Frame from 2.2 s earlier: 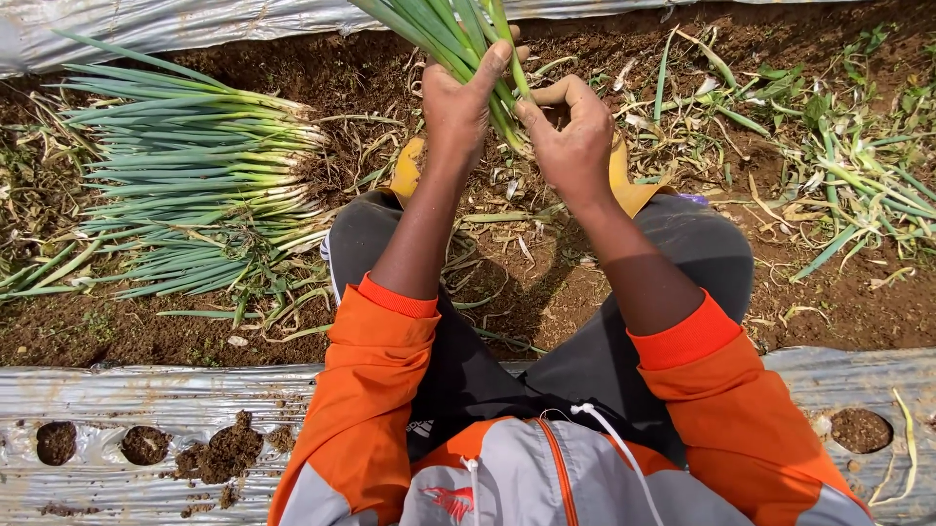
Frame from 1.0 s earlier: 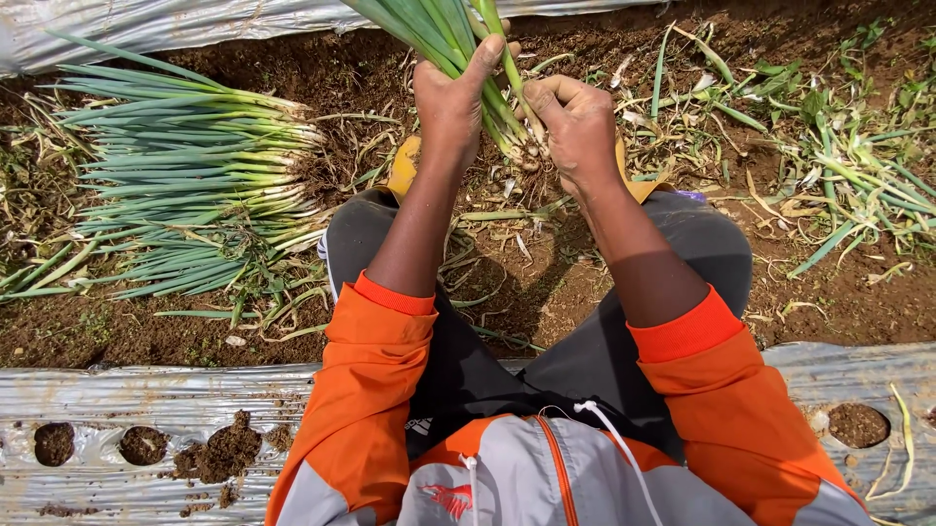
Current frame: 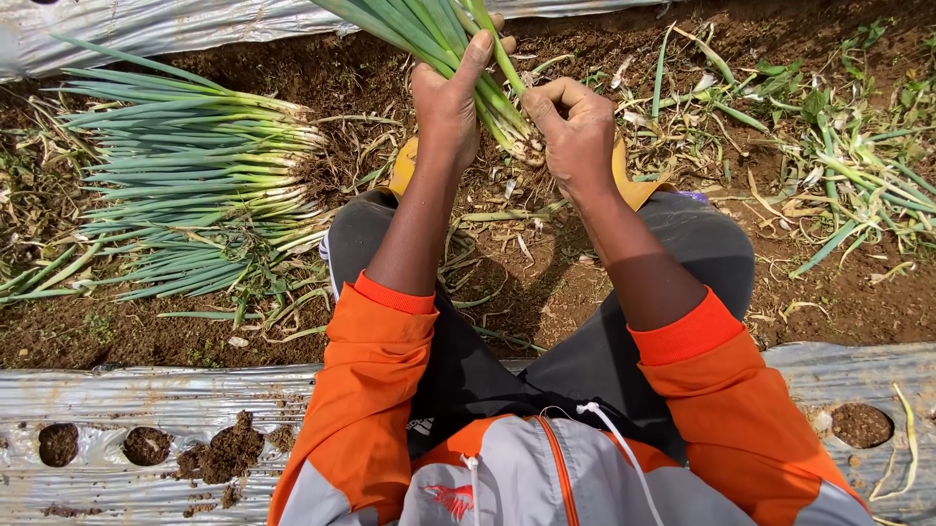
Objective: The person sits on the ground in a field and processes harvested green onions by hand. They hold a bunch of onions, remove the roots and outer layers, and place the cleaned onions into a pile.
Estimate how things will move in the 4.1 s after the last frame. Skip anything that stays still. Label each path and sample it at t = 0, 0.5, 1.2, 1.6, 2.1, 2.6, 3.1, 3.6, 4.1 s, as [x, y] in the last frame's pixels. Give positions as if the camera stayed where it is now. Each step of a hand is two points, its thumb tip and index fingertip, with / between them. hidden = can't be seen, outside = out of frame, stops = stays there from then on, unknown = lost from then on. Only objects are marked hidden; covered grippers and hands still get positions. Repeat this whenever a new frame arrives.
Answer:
bunch of green onions: [450, 41] [456, 41] [406, 40] [390, 36] [369, 35] [405, 41] [416, 42] [428, 39] [438, 40]
left hand: [489, 38]/[487, 19] [487, 41]/[495, 26] [452, 26]/[451, 50] [430, 11]/[437, 30] [391, 10]/[400, 40] [442, 17]/[444, 25] [476, 26]/[472, 32] [477, 29]/[481, 30] [480, 31]/[494, 26]
right hand: [527, 94]/[525, 103] [519, 99]/[520, 109] [496, 132]/[500, 116] [508, 133]/[509, 142] [565, 102]/[561, 130] [504, 130]/[508, 120] [505, 124]/[514, 110] [522, 102]/[511, 116] [521, 102]/[509, 119]

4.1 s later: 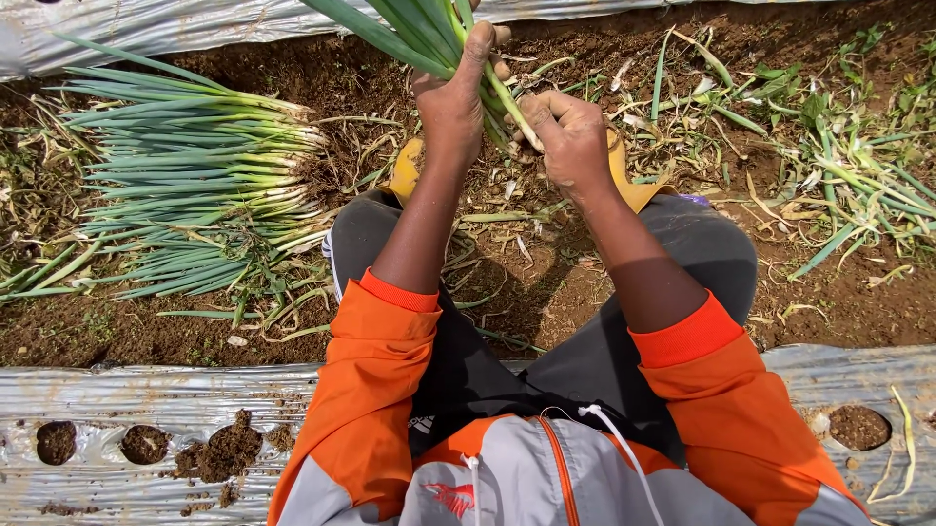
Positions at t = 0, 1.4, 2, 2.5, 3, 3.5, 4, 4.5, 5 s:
bunch of green onions: [442, 41] [367, 42] [424, 44] [431, 42] [439, 40] [366, 41] [386, 31] [481, 14] [465, 3]
left hand: [483, 32]/[496, 27] [406, 11]/[417, 35] [458, 27]/[465, 3] [465, 27]/[491, 16] [475, 29]/outside [393, 8]/outside [425, 12]/outside [541, 66]/[526, 53] [528, 74]/[508, 59]
right hand: [523, 103]/[511, 120] [599, 81]/[594, 47] [510, 126]/[517, 119] [527, 107]/[519, 114] [519, 116]/[515, 117] [577, 84]/[579, 97] [561, 95]/[560, 63] [521, 121]/[526, 111] [534, 158]/[535, 157]

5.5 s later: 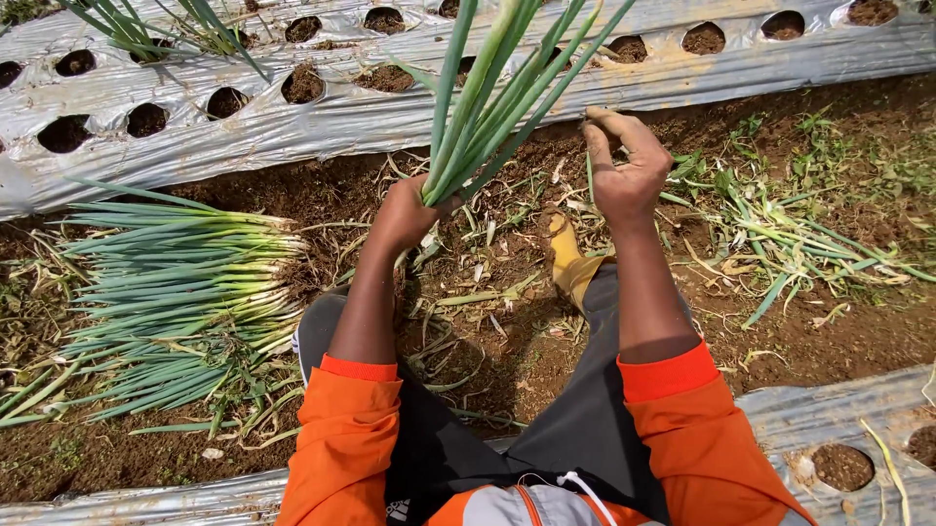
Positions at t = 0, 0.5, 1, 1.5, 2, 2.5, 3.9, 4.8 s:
bunch of green onions: [475, 124] [488, 159] [493, 181] [472, 162] [492, 175] [497, 174] [492, 191] [425, 199]
left hand: [459, 209]/[455, 193] [437, 238]/[436, 228] [422, 243]/[420, 231] [416, 229]/[412, 212] [423, 236]/[422, 216] [421, 232]/[425, 219] [386, 228]/[401, 225] [330, 215]/[347, 205]
right hand: [588, 130]/[583, 118] [571, 155]/[575, 151] [671, 114]/[656, 123] [593, 146]/[585, 127] [556, 159]/[556, 157] [598, 140]/[601, 139] [682, 126]/[681, 116] [573, 179]/[568, 168]

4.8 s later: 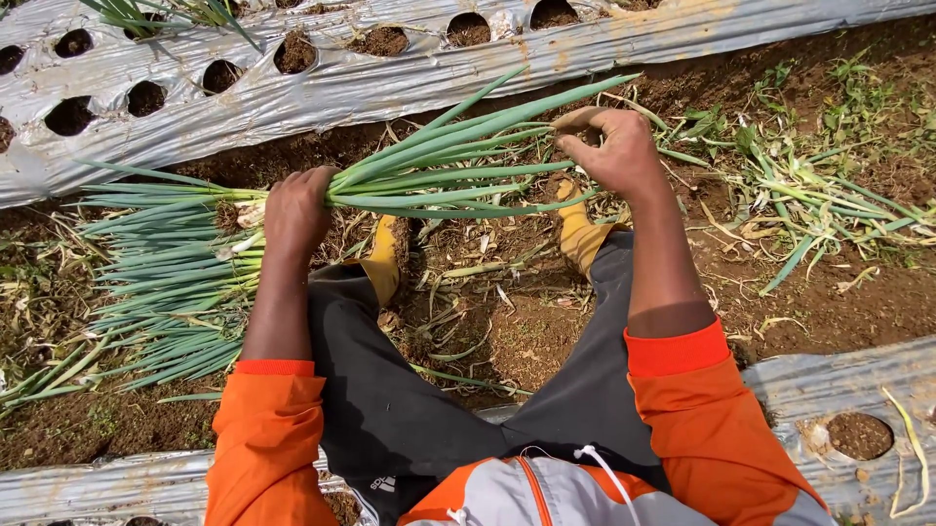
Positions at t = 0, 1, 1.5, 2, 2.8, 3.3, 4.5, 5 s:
bunch of green onions: [417, 169] [410, 174] [410, 175] [426, 184] [410, 131] [425, 126] [509, 118] [527, 111]
left hand: [321, 189]/[337, 178] [291, 202]/[317, 182] [297, 201]/[323, 174] [316, 190]/[341, 173] [436, 134]/[434, 140] [445, 136]/[441, 127] [473, 179]/[464, 168] [469, 170]/[464, 182]
right hand: [564, 141]/[559, 130] [631, 92]/[634, 62] [630, 95]/[622, 89] [728, 87]/[721, 85] [446, 214]/[449, 167] [464, 182]/[457, 154] [489, 144]/[491, 126] [494, 134]/[496, 124]

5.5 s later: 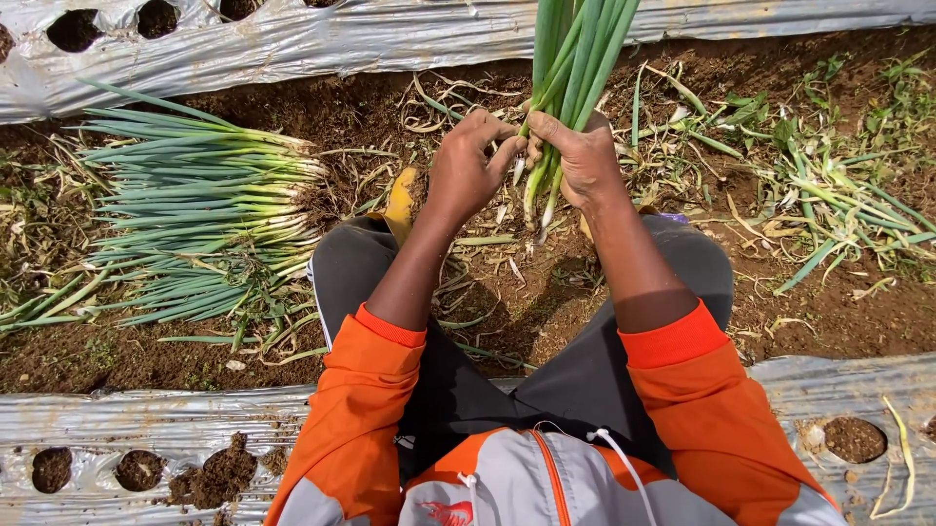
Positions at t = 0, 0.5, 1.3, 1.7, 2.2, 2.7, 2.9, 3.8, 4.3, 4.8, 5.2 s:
bunch of green onions: [567, 85] [586, 83] [605, 75] [657, 71] [597, 76] [596, 76] [600, 78] [595, 81] [589, 81] [602, 77] [614, 79]
left hand: [514, 140]/[515, 139] [526, 139]/[521, 147] [525, 142]/[532, 138] [464, 101]/[476, 100] [525, 132]/[528, 126] [545, 148]/[528, 153] [536, 139]/[541, 142] [538, 165]/[547, 156] [540, 149]/[537, 146] [545, 150]/[542, 146] [542, 152]/[539, 130]
right hand: [531, 113]/[540, 111] [545, 103]/[548, 104] [565, 100]/[559, 90] [598, 81]/[595, 84] [548, 100]/[556, 101] [545, 101]/[548, 99] [550, 99]/[555, 96] [548, 106]/[557, 101] [542, 111]/[548, 103] [555, 102]/[566, 97] [564, 95]/[573, 94]

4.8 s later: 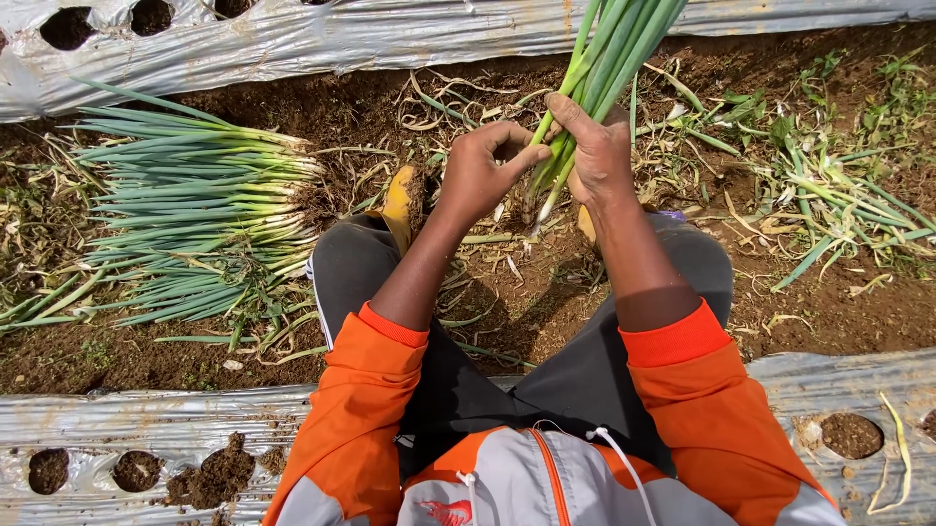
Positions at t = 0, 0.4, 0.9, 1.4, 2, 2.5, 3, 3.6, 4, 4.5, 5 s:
bunch of green onions: [600, 73] [612, 75] [607, 74] [621, 74] [617, 81] [590, 85] [598, 82] [573, 85] [579, 87] [611, 82] [627, 81]
left hand: [543, 147]/[540, 144] [540, 149]/[536, 128] [527, 133]/[534, 129] [563, 183]/[542, 182] [552, 176]/[535, 142] [542, 150]/[555, 154] [528, 150]/[537, 145] [534, 152]/[534, 156] [536, 153]/[543, 149] [547, 162]/[535, 136] [531, 141]/[535, 131]
right hand: [552, 99]/[564, 94] [562, 92]/[571, 91] [570, 82]/[573, 86] [590, 77]/[583, 86] [593, 75]/[586, 85] [554, 90]/[532, 91] [566, 90]/[557, 64] [541, 115]/[542, 109] [549, 103]/[537, 90] [566, 95]/[555, 88] [580, 90]/[564, 86]

